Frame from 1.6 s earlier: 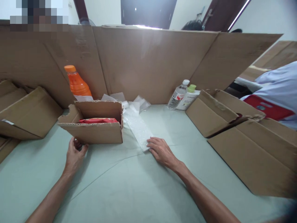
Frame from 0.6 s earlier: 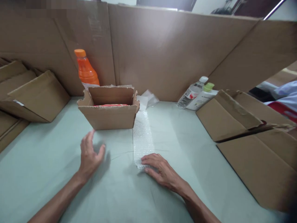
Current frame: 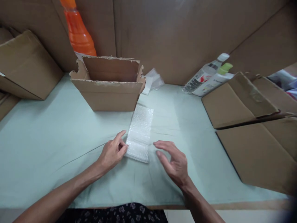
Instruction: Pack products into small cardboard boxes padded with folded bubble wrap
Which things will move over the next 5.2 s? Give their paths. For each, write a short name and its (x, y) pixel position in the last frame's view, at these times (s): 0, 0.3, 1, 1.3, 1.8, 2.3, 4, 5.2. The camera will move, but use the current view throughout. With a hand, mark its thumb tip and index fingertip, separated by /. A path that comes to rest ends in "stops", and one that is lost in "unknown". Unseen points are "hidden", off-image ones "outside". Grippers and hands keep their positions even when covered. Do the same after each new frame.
cardboard box with red snack packets: (110, 85) (110, 85) (110, 85) (110, 85) (110, 85) (110, 85) (113, 130) (114, 125)
narrow bubble wrap strip: (140, 133) (139, 132) (137, 136) (134, 144) (132, 150) (136, 150) hidden (157, 125)
left hand: (126, 145)/(127, 132) (127, 154)/(131, 141) (125, 161)/(132, 150) (123, 155)/(128, 144) (122, 157)/(127, 145) (118, 156)/(116, 139) (72, 153)/(80, 151) (80, 147)/(75, 136)
right hand: (156, 150)/(152, 146) (141, 157)/(135, 152) (141, 159)/(137, 154) (144, 160)/(141, 152) (142, 160)/(139, 151) (141, 153)/(138, 146) unknown

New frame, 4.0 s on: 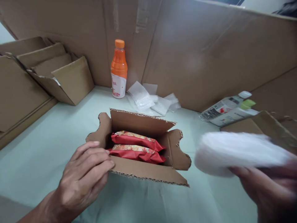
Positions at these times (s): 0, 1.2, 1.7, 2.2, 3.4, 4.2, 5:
cardboard box with red snack packets: (138, 149) (133, 142) (173, 166) (157, 153) (239, 139) stops
cardboard box with white and purple packs: (70, 81) (70, 81) (70, 81) (70, 81) (70, 81) (70, 81) (103, 123)
left hand: (103, 164)/(113, 165) (102, 158)/(97, 145) (139, 163)/(134, 156) (135, 158)/(130, 154) (218, 165)/(218, 148) (100, 105)/(103, 96) (68, 136)/(74, 124)

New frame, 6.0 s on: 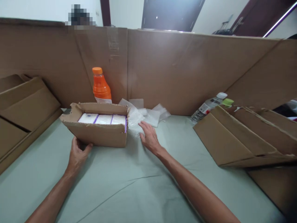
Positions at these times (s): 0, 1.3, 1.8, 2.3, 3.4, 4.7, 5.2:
wide bubble wrap sheet: (135, 118) (172, 202) (149, 198) (132, 193) (133, 185) (126, 200) (118, 221)
left hand: (93, 142)/(84, 134) (139, 173)/(138, 150) (127, 191)/(125, 174) (122, 186)/(127, 174) (111, 186)/(111, 172) (103, 187)/(115, 168) outside
right hand: (140, 134)/(135, 124) outside/(184, 216) (173, 174)/(172, 173) (146, 193)/(138, 179) (157, 183)/(153, 172) outside outside/(124, 215)

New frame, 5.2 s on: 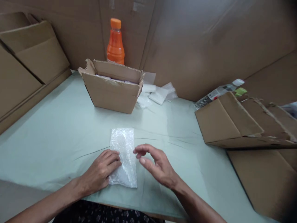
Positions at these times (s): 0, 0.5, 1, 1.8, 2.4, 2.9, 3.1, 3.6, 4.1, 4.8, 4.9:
cardboard box with white and purple packs: (113, 87) (113, 87) (113, 87) (113, 87) (113, 87) (113, 87) (113, 87) (116, 87) (111, 105) (100, 106) (100, 106)
wide bubble wrap sheet: (123, 157) (123, 152) (122, 149) (120, 149) (123, 142) (120, 141) (124, 147) (132, 143) (165, 125) (120, 116) (116, 119)
left hand: (113, 168)/(124, 166) (115, 163)/(120, 162) (115, 157)/(116, 160) (117, 150)/(122, 147) (115, 142)/(117, 141) (112, 143)/(115, 137) (113, 147)/(117, 145) (107, 84)/(112, 81) (97, 115)/(104, 113) (138, 129)/(137, 108) (132, 125)/(131, 108)
right hand: (135, 159)/(130, 151) (135, 188)/(129, 157) (132, 157)/(129, 148) (129, 165)/(123, 160) (128, 143)/(127, 139) (125, 138)/(125, 134) (128, 146)/(126, 137) (139, 139)/(138, 139) (176, 122)/(174, 121) (139, 130)/(139, 130) (142, 123)/(142, 123)

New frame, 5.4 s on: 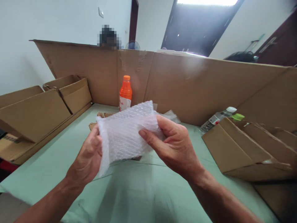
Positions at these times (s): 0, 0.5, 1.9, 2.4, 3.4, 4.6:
cardboard box with white and purple packs: (109, 131) (109, 131) (109, 131) (118, 131) (175, 171) (276, 213)
wide bubble wrap sheet: (128, 135) (119, 110) (121, 124) (121, 124) (121, 124) hidden
left hand: (103, 133)/(109, 120) (99, 117)/(100, 114) (103, 117)/(104, 117) (101, 134)/(99, 130) (148, 172)/(143, 165) (172, 214)/(183, 206)
right hand: (139, 131)/(143, 136) (139, 110)/(141, 111) unknown

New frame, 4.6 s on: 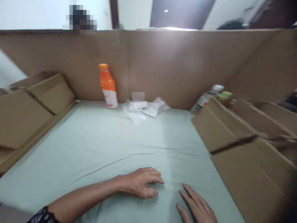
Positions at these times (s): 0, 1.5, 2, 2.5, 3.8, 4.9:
cardboard box with white product carton: (22, 121) (22, 121) (103, 122) (103, 120) (106, 117) (103, 115)
long bubble wrap strip: (134, 114) (134, 114) (134, 114) (134, 114) (139, 141) (142, 159)
left hand: (156, 196)/(167, 187) (75, 155)/(57, 137) (98, 136)/(90, 129) (102, 133)/(94, 129) (99, 134)/(94, 128) (127, 195)/(138, 182)

